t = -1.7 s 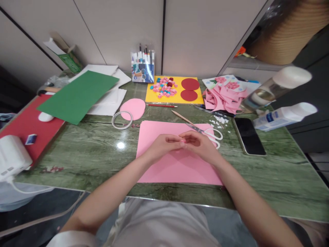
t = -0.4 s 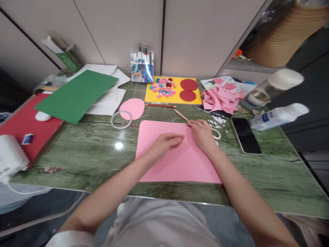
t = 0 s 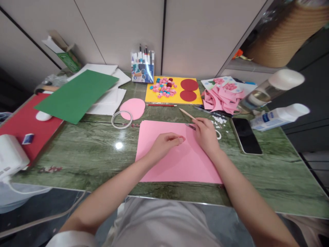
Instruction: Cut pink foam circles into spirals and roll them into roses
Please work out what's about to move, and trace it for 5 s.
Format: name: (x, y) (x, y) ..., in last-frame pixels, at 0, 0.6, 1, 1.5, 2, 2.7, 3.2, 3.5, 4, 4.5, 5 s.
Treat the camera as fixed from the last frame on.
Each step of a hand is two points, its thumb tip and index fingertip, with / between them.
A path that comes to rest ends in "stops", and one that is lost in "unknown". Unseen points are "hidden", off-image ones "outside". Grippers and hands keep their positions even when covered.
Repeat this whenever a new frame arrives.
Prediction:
small rolled pink rose: (182, 139) (176, 134) (176, 133) (177, 134) stops
wooden stick: (191, 117) (200, 121) (203, 123) (212, 131) (205, 142) (202, 149) (199, 149) (199, 153) (197, 152) (198, 153) (196, 158)
left hand: (184, 140)/(185, 141) (178, 134)/(180, 135) (178, 133)/(179, 135) (179, 134)/(180, 135) (180, 135)/(181, 137) (182, 139)/(182, 139) stops
right hand: (197, 125)/(192, 120) (215, 123)/(216, 122) (218, 126)/(219, 123) (225, 131)/(228, 131) (205, 147)/(210, 144) (198, 149)/(206, 157) (193, 149)/(194, 148) (192, 151)/(198, 155) (190, 149)/(189, 149) (188, 148)/(196, 154) (188, 148)/(187, 147)

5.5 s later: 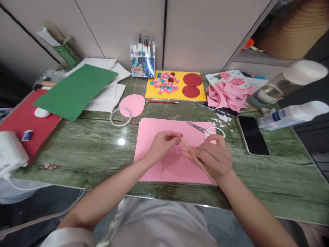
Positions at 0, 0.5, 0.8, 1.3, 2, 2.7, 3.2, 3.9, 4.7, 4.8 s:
small rolled pink rose: (179, 136) (181, 136) (177, 133) (180, 136) (181, 137) (181, 137) (183, 139) (183, 141) (183, 144) (183, 144)
wooden stick: (198, 162) (199, 161) (194, 159) (195, 162) (195, 165) (197, 162) (196, 134) (200, 132) (194, 137) (194, 137)
left hand: (181, 138)/(183, 136) (182, 138)/(185, 137) (179, 136)/(182, 134) (182, 138)/(184, 137) (182, 140)/(185, 138) (184, 139)/(185, 139) (185, 142)/(186, 143) (184, 145)/(185, 145) (187, 150)/(184, 150) (188, 150)/(185, 150)
right hand: (186, 152)/(191, 154) (186, 151)/(186, 149) (188, 149)/(186, 149) (187, 151)/(191, 156) (187, 153)/(192, 158) (189, 160)/(198, 164) (188, 139)/(184, 136) (184, 145)/(183, 141) (183, 146)/(177, 145) (184, 147)/(176, 145)

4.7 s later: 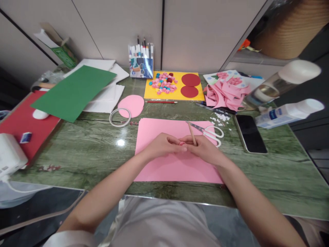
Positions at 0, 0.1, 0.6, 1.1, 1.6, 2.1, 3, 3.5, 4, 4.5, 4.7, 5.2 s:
small rolled pink rose: (182, 143) (182, 143) (184, 141) (183, 139) (183, 143) (184, 141) (183, 145) (180, 135) (182, 140) (182, 138) stops
wooden stick: (193, 136) (193, 136) (195, 132) (197, 131) (193, 137) (196, 135) (199, 133) (199, 132) (196, 135) (197, 131) stops
left hand: (186, 149)/(184, 150) (187, 149)/(184, 150) (183, 140)/(185, 145) (183, 141)/(184, 140) (184, 145)/(180, 150) (186, 144)/(185, 144) (186, 151)/(186, 145) (183, 140)/(182, 136) (185, 145)/(184, 141) (184, 142)/(185, 139) (184, 141)/(185, 137) (183, 139)/(185, 137)
right hand: (183, 146)/(176, 144) (183, 146)/(176, 144) (184, 142)/(183, 140) (185, 140)/(187, 139) (184, 145)/(187, 150) (184, 141)/(189, 146) (188, 138)/(191, 145) (187, 138)/(190, 144) (183, 143)/(187, 142) (184, 138)/(185, 137) (187, 136)/(186, 136) (188, 135)/(187, 137)

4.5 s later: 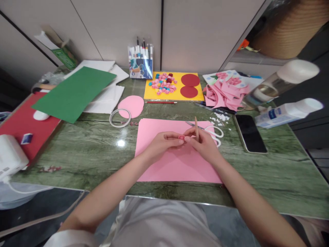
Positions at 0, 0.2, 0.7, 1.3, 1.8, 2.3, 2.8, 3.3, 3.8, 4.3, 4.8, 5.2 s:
small rolled pink rose: (181, 138) (182, 137) (182, 136) (182, 136) (184, 138) (184, 138) (184, 137) (185, 138) (185, 138) (184, 138) (175, 133) (174, 131)
left hand: (184, 142)/(185, 139) (184, 141)/(185, 137) (183, 139)/(185, 137) (183, 138)/(183, 136) (185, 144)/(185, 138) (184, 141)/(186, 137) (183, 140)/(186, 137) (183, 142)/(186, 138) (185, 142)/(187, 139) (184, 139)/(184, 138) (177, 130)/(177, 136) (175, 127)/(175, 135)
right hand: (184, 138)/(184, 137) (187, 136)/(186, 136) (188, 135)/(187, 137) (187, 136)/(187, 136) (184, 139)/(184, 136) (185, 138)/(182, 139) (185, 138)/(180, 137) (184, 138)/(181, 139) (185, 140)/(181, 138) (181, 142)/(180, 135) (184, 138)/(183, 132) (186, 137)/(184, 131)

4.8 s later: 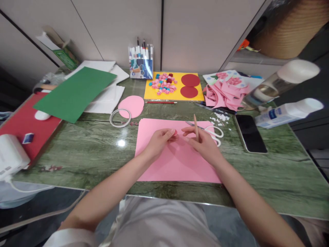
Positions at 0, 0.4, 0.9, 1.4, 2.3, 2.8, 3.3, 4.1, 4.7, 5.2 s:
small rolled pink rose: (175, 133) (174, 131) (174, 119) (169, 78) hidden hidden hidden hidden hidden hidden
wooden stick: (196, 130) (197, 128) (208, 120) (207, 121) (187, 108) (191, 105) stops
white-handled scissors: (205, 130) (205, 130) (205, 130) (205, 130) (205, 130) (205, 130) (205, 130) (205, 130) (200, 114) (190, 141)
pink foam circle: (131, 107) (131, 107) (131, 107) (131, 107) (131, 107) (132, 107) (131, 108) (130, 93) (164, 81) (162, 122)
left hand: (177, 130)/(177, 136) (175, 127)/(175, 135) (172, 115)/(173, 117) (173, 79)/(170, 78) (165, 80)/(167, 80) (130, 97)/(129, 100) (131, 101)/(128, 98) (123, 84)/(123, 87) (151, 64)/(149, 64) (148, 115)/(151, 114)
right hand: (184, 138)/(183, 132) (185, 137)/(184, 131) (201, 127)/(197, 123) (202, 123)/(199, 119) (198, 109)/(192, 101) unknown

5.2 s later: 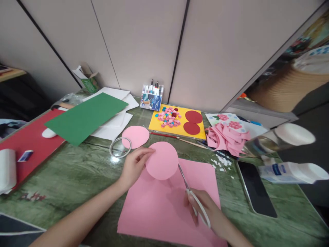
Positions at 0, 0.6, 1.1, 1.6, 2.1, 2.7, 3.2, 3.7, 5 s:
pink foam circle: (162, 161) (164, 162) (165, 164) stops
left hand: (150, 154)/(153, 152) (154, 162)/(158, 152) (155, 164)/(159, 153) (157, 168)/(161, 154) (157, 169)/(161, 155) (156, 168)/(162, 164) (159, 175)/(163, 160) (157, 173)/(163, 159) (158, 177)/(165, 167)

